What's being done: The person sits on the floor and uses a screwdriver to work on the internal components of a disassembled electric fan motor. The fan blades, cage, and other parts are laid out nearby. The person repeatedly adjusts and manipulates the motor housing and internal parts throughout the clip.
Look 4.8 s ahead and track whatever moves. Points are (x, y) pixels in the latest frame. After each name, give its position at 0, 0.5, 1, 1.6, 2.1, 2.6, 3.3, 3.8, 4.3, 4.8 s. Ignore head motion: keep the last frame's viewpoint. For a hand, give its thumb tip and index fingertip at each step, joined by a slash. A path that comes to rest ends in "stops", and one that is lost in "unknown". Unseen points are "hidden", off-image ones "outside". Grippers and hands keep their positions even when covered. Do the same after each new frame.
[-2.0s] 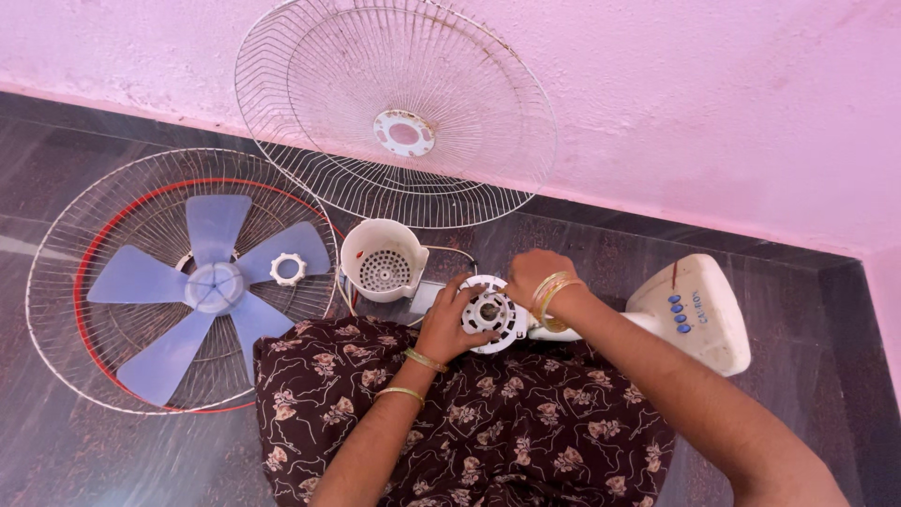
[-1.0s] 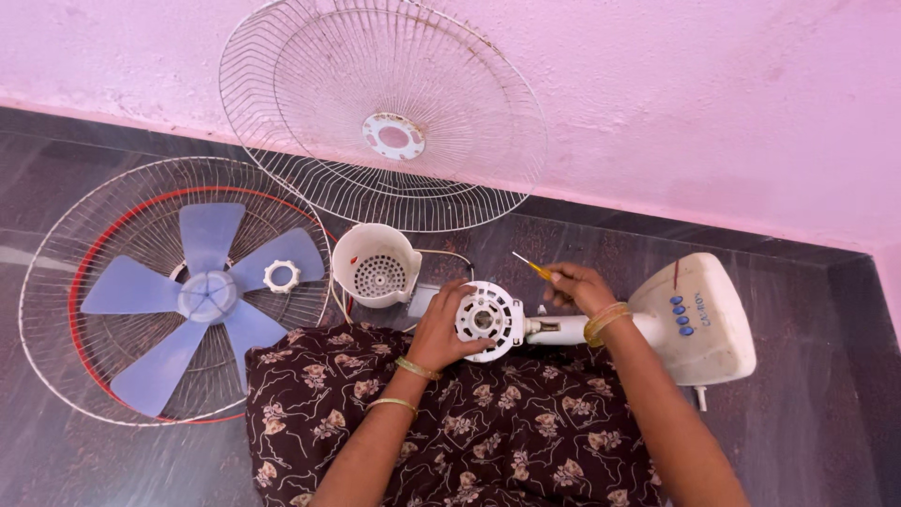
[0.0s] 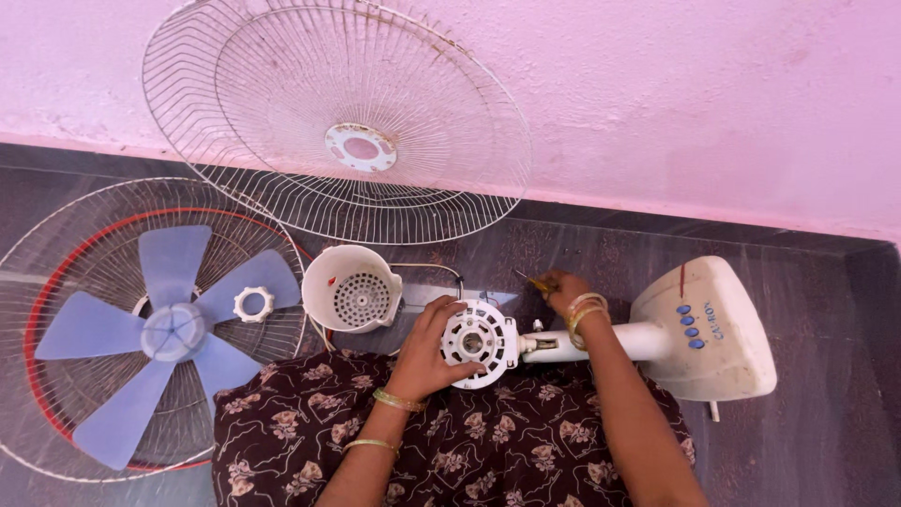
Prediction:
right hand: (545, 294)/(539, 278) (546, 299)/(545, 280) (546, 295)/(551, 280) (580, 256)/(582, 242) (580, 252)/(582, 246) (531, 304)/(528, 299) (485, 368)/(480, 358) (478, 369)/(474, 361) (478, 367)/(468, 360) (484, 367)/(469, 355)

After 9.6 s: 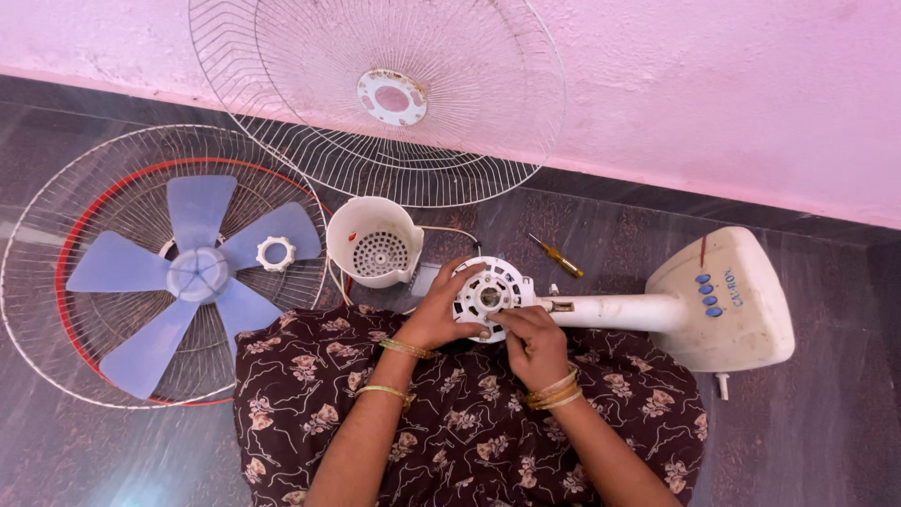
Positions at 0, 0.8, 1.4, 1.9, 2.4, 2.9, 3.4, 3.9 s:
left hand: (487, 338)/(484, 266) (486, 337)/(484, 266) (488, 338)/(483, 265) (487, 337)/(483, 266) (480, 328)/(477, 272) (477, 317)/(477, 276) stops
right hand: (510, 329)/(491, 309) (507, 337)/(489, 317) (508, 332)/(494, 314) (503, 337)/(487, 317) (502, 334)/(487, 315) (503, 334)/(485, 316) (506, 330)/(490, 314) (559, 253)/(554, 242)

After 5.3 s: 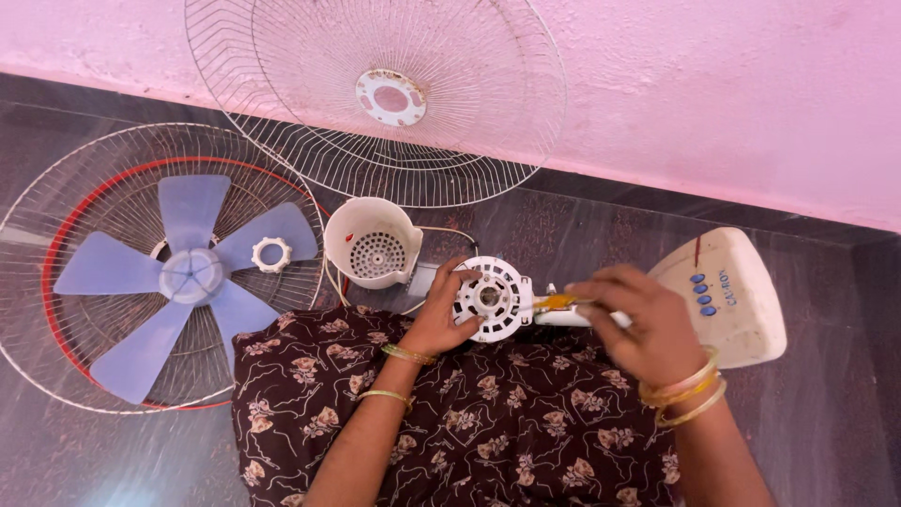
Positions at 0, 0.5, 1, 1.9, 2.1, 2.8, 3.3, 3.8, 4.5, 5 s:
yellow-handled screwdriver: (555, 301) (510, 313) (507, 311) (511, 310) (511, 310) (508, 313) (507, 314) (506, 314) (502, 314) hidden
right hand: (582, 312)/(573, 291) (536, 328)/(509, 308) (532, 329)/(505, 309) (533, 334)/(500, 312) (532, 335)/(499, 312) (517, 331)/(505, 313) (506, 335)/(504, 317) (503, 319)/(526, 309) (503, 322)/(521, 310) (498, 311)/(532, 322)

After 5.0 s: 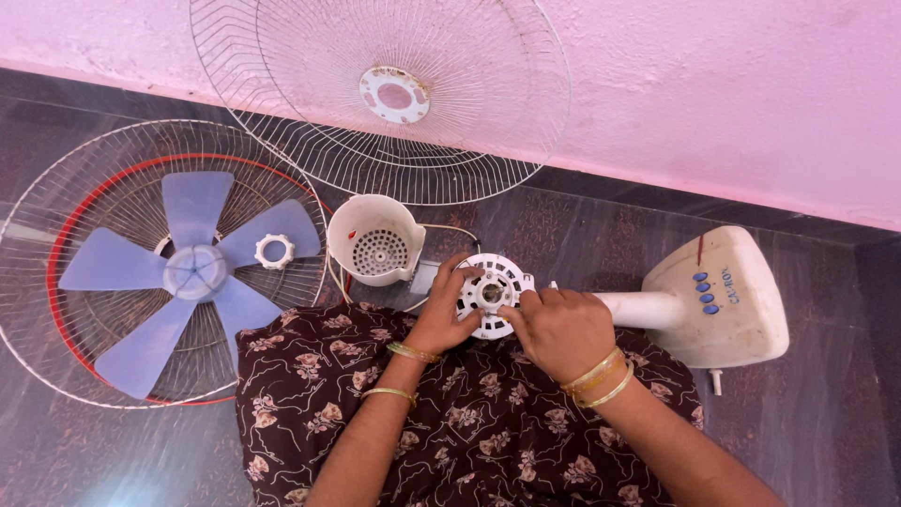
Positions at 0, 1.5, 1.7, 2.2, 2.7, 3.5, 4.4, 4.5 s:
left hand: (481, 314)/(479, 272) (492, 318)/(490, 310) (496, 321)/(492, 311) (494, 324)/(492, 307) (493, 316)/(490, 308) (497, 325)/(484, 294) stops
right hand: (502, 308)/(536, 319) (505, 322)/(511, 296) (529, 323)/(520, 301) (491, 314)/(528, 320) (518, 330)/(512, 303) (504, 320)/(528, 317) (516, 318)/(513, 296) (518, 319)/(511, 303)

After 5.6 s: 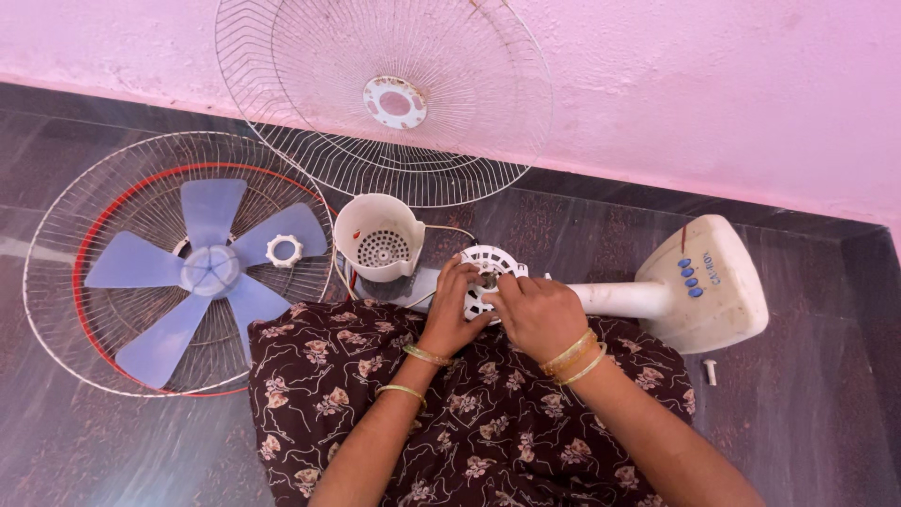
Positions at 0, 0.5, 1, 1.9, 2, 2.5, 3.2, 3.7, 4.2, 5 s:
left hand: (491, 316)/(481, 281) (494, 316)/(481, 281) (494, 315)/(474, 275) (494, 315)/(470, 269) (494, 315)/(469, 269) (495, 316)/(471, 270) (498, 316)/(469, 268) stops
right hand: (487, 296)/(512, 298) (505, 299)/(503, 292) (497, 297)/(519, 298) (491, 296)/(498, 291) (496, 302)/(500, 290) (507, 299)/(496, 293) (499, 298)/(512, 295) (491, 297)/(519, 299) (499, 298)/(501, 285) (491, 300)/(518, 297)

